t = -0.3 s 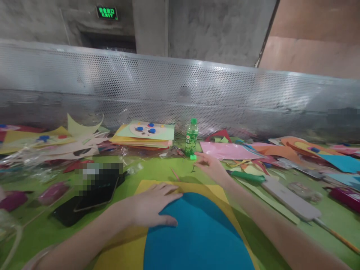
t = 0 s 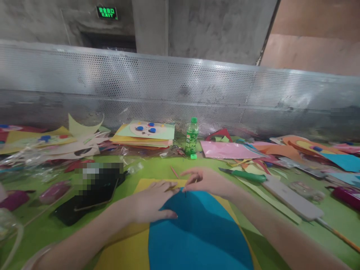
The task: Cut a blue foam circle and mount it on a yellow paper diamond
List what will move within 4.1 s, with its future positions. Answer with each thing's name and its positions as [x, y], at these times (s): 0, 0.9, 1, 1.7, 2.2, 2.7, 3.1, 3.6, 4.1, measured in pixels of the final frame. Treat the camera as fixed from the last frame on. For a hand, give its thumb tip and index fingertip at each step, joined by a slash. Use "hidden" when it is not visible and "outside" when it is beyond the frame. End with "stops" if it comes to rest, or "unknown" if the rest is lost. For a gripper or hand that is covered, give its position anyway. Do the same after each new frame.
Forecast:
left hand: [177, 218]/[182, 190] [178, 221]/[175, 187] [179, 220]/[174, 190] [180, 220]/[179, 195] [178, 221]/[180, 198] [178, 217]/[182, 194] [174, 213]/[178, 199] [179, 213]/[185, 204] [178, 215]/[183, 205]
right hand: [187, 190]/[180, 176] [180, 195]/[173, 176] [181, 193]/[174, 174] [188, 188]/[178, 175] [190, 187]/[179, 176] stops

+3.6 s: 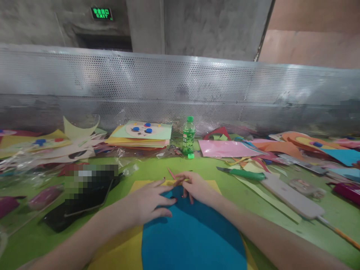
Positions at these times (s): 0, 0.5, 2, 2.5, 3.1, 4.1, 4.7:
blue foam circle: [192, 232] [192, 232] [192, 232] [192, 232] [189, 227] [183, 217] [184, 218]
yellow paper sheet: [172, 231] [172, 231] [172, 231] [172, 231] [172, 221] [173, 205] [174, 207]
small curved black piece: hidden hidden hidden hidden [180, 219] [173, 217] [172, 216]
left hand: [173, 216]/[180, 206] [171, 218]/[178, 207] [165, 216]/[174, 194] [165, 216]/[175, 194] [162, 206]/[169, 183] [168, 218]/[171, 209] [165, 240]/[174, 208]
right hand: [185, 185]/[175, 178] [186, 185]/[176, 178] [199, 174]/[189, 173] [192, 172]/[191, 173] [184, 219]/[182, 222] [184, 210]/[176, 215] [186, 222]/[168, 219]

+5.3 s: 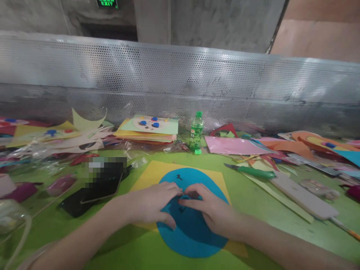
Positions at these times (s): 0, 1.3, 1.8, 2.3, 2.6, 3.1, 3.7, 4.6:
small clear plastic bag with black material: [139, 162] [139, 162] [139, 162] [139, 162] [139, 162] [141, 162] [188, 178] [194, 182]
left hand: [176, 230]/[186, 200] [180, 229]/[185, 196] [182, 231]/[188, 198] [181, 231]/[185, 198] [179, 224]/[184, 196] [144, 166]/[140, 160] [189, 191]/[191, 170] [193, 194]/[193, 170]
right hand: [198, 208]/[177, 206] [206, 207]/[184, 211] [207, 215]/[186, 220] [206, 212]/[187, 213] [206, 212]/[194, 213] [210, 189]/[195, 184] [205, 183]/[197, 180] [201, 185]/[192, 189]

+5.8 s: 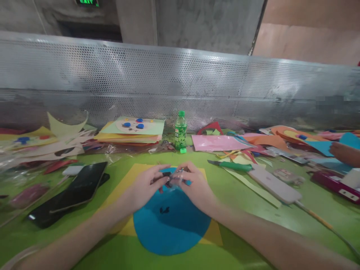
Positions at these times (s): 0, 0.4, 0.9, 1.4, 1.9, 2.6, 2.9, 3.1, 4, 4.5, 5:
small clear plastic bag with black material: [174, 178] [175, 179] [160, 162] [164, 176] [165, 177] [165, 177] [165, 176] [164, 177] [165, 178] [166, 167] [170, 178]
small black lump: hidden hidden hidden hidden [185, 181] [182, 185] [182, 185] [182, 186] [179, 185] [183, 186] [183, 186]
left hand: [169, 178]/[172, 168] [171, 178]/[172, 182] [155, 164]/[155, 167] [160, 171]/[161, 177] [160, 173]/[161, 178] [160, 173]/[161, 176] [160, 173]/[161, 177] [160, 173]/[161, 177] [160, 173]/[161, 179] [159, 170]/[162, 174] [167, 177]/[168, 177]
right hand: [175, 180]/[170, 183] [175, 180]/[173, 182] [186, 172]/[183, 174] [195, 186]/[184, 185] [197, 185]/[184, 181] [204, 194]/[185, 189] [205, 194]/[187, 191] [202, 191]/[186, 186] [203, 203]/[184, 193] [192, 178]/[183, 169] [179, 181]/[176, 180]

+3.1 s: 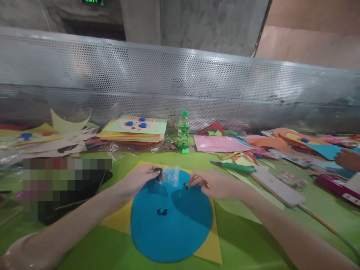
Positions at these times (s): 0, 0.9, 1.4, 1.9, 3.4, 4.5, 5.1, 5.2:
small clear plastic bag with black material: [168, 176] [170, 177] [172, 167] [176, 177] stops
small black lump: [186, 185] [183, 185] [199, 196] stops
left hand: [163, 172]/[164, 176] [163, 172]/[165, 178] [163, 169]/[165, 174] [171, 176]/[171, 177] [174, 185]/[177, 174] [173, 184]/[175, 171] [177, 184]/[177, 169] [177, 185]/[178, 169]
right hand: [206, 191]/[190, 186] [206, 203]/[187, 193] [195, 178]/[187, 169] [183, 180]/[179, 180] [181, 179]/[173, 183] [177, 184]/[177, 187] [180, 181]/[177, 182] [180, 180]/[177, 182]

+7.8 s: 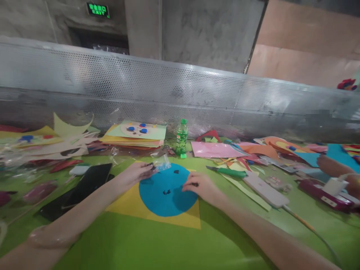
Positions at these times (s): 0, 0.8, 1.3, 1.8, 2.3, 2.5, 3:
small clear plastic bag with black material: [161, 164] [162, 171] [162, 172] [163, 175] stops
left hand: [155, 167]/[156, 168] [157, 171]/[160, 172] [157, 171]/[159, 172] stops
right hand: [183, 186]/[183, 189] [192, 198]/[184, 194] [196, 200]/[188, 196] [193, 201]/[184, 196] [194, 199]/[187, 201] [196, 192]/[187, 196] [195, 196]/[187, 195]

